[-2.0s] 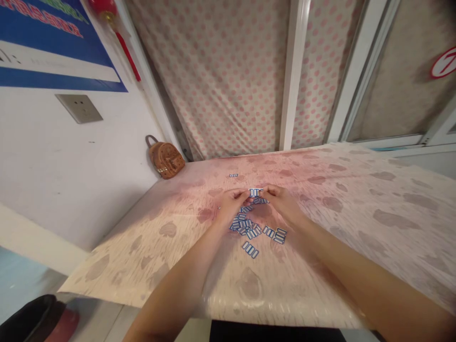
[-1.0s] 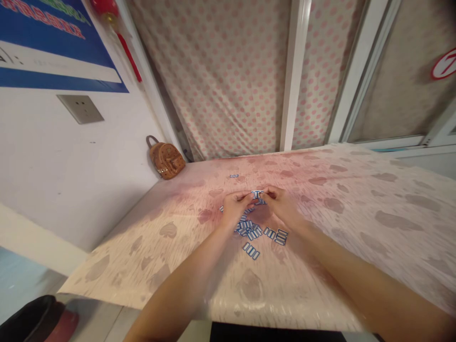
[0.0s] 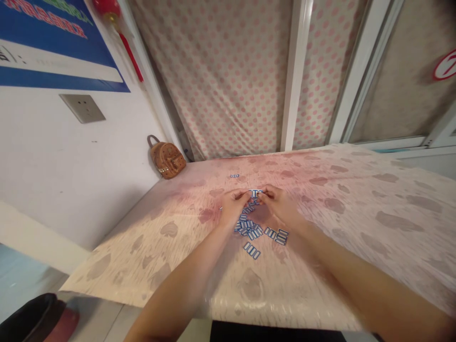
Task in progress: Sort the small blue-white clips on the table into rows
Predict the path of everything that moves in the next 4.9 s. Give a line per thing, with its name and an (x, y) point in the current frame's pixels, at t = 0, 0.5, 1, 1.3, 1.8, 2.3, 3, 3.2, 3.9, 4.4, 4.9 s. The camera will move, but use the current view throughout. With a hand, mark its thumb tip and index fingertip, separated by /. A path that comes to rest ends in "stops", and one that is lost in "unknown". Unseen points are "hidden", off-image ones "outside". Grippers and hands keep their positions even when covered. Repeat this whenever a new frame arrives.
left hand: (251, 192)/(253, 193) (243, 192)/(244, 193) (245, 206)/(241, 205) (247, 213)/(245, 209) (247, 202)/(246, 204) (257, 207)/(251, 207) (252, 196)/(251, 200) (253, 197)/(251, 200) (256, 197)/(256, 200) (253, 196)/(253, 199) (252, 195)/(251, 198)
right hand: (259, 194)/(259, 199) (261, 190)/(264, 195) (262, 188)/(266, 194) (262, 190)/(265, 194) (261, 191)/(263, 195) (260, 195)/(262, 198) (258, 196)/(261, 200) (260, 194)/(262, 198) (260, 195)/(261, 199) (259, 198)/(258, 191) (258, 199)/(254, 191)

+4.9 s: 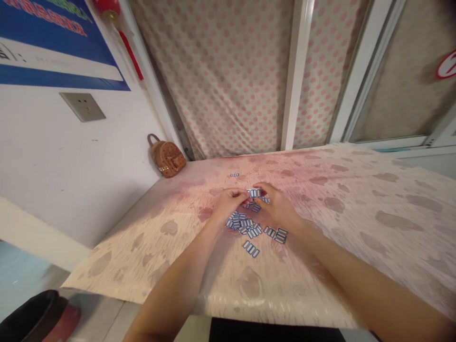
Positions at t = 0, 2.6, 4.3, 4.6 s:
stack of blue-white clips: (254, 192) hidden (234, 178) (234, 178)
left hand: (251, 193)/(251, 197) (258, 153)/(238, 173) unknown
right hand: (258, 197)/(253, 190) (270, 187)/(267, 191) stops

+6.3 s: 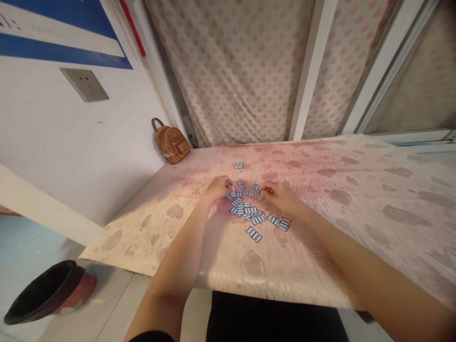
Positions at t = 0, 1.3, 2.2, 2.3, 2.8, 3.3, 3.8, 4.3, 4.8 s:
left hand: (232, 191)/(232, 188) (252, 203)/(253, 196) (261, 192)/(253, 194) (264, 192)/(254, 195) (248, 189)/(253, 190) (250, 186)/(248, 188) (253, 187)/(251, 190) (263, 187)/(260, 190) (263, 198)/(259, 197)
right hand: (263, 194)/(260, 196) (269, 193)/(268, 197) (274, 192)/(266, 195) (274, 191)/(267, 194) (278, 188)/(268, 189) (267, 197)/(265, 198) (268, 186)/(268, 189) (270, 182)/(270, 185) (277, 184)/(279, 187)

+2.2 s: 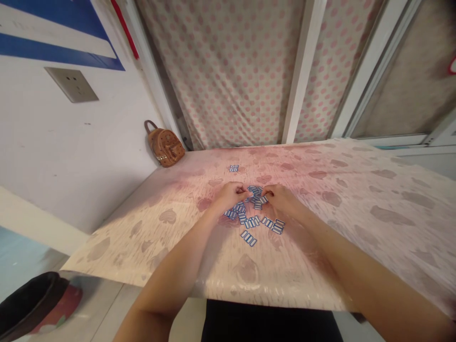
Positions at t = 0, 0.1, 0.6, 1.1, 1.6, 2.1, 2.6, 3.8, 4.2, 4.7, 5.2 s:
stack of blue-white clips: hidden hidden (248, 189) (249, 189) (251, 189) (256, 188) hidden (249, 190) (250, 187) (255, 184) (255, 183)
left hand: (255, 194)/(247, 196) (258, 195)/(248, 198) (242, 191)/(247, 193) (244, 189)/(242, 191) (247, 190)/(245, 192) (257, 190)/(254, 193) (257, 201)/(253, 200) (249, 189)/(246, 188) (246, 187)/(247, 188) (254, 185)/(253, 186) (253, 184)/(252, 186)
right hand: (268, 194)/(260, 197) (268, 194)/(261, 197) (272, 190)/(262, 191) (261, 200)/(259, 200) (262, 189)/(262, 191) (263, 185)/(264, 188) (270, 186)/(272, 189) (273, 202)/(273, 197) (264, 187)/(268, 188) (261, 184)/(266, 188) (263, 181)/(269, 185)

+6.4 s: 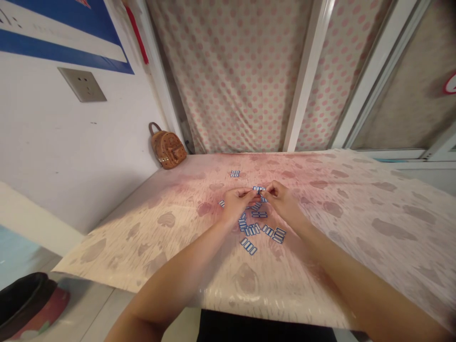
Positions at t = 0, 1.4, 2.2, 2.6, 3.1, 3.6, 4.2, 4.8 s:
stack of blue-white clips: (258, 189) (259, 190) (248, 184) (249, 185) (249, 186) (250, 188) (257, 190) (257, 190)
blue-white clip strip: hidden hidden (266, 200) (266, 200) (272, 189) (269, 185) hidden hidden
left hand: (260, 190)/(259, 193) (256, 188)/(255, 191) (245, 184)/(245, 186) (245, 184)/(245, 187) (244, 186)/(246, 187) (245, 186)/(246, 189) (253, 189)/(253, 190) (255, 190)/(256, 191)
right hand: (263, 191)/(267, 195) (260, 196)/(255, 189) unknown

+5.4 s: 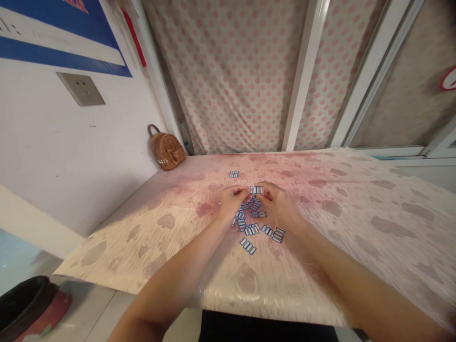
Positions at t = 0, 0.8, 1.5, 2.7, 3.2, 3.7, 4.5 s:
stack of blue-white clips: (256, 190) (245, 183) (246, 185) (248, 188) (249, 189) (254, 191) (258, 192)
left hand: (252, 189)/(252, 190) (241, 183)/(242, 184) (241, 185)/(243, 186) (244, 187)/(244, 188) (244, 188)/(245, 189) (250, 190)/(252, 191) (254, 192)/(255, 192)
right hand: (259, 195)/(255, 189) (256, 206)/(256, 201) (256, 207)/(254, 200) (260, 211)/(260, 212) (263, 201)/(256, 198) (266, 191)/(266, 194) (264, 191)/(265, 194)

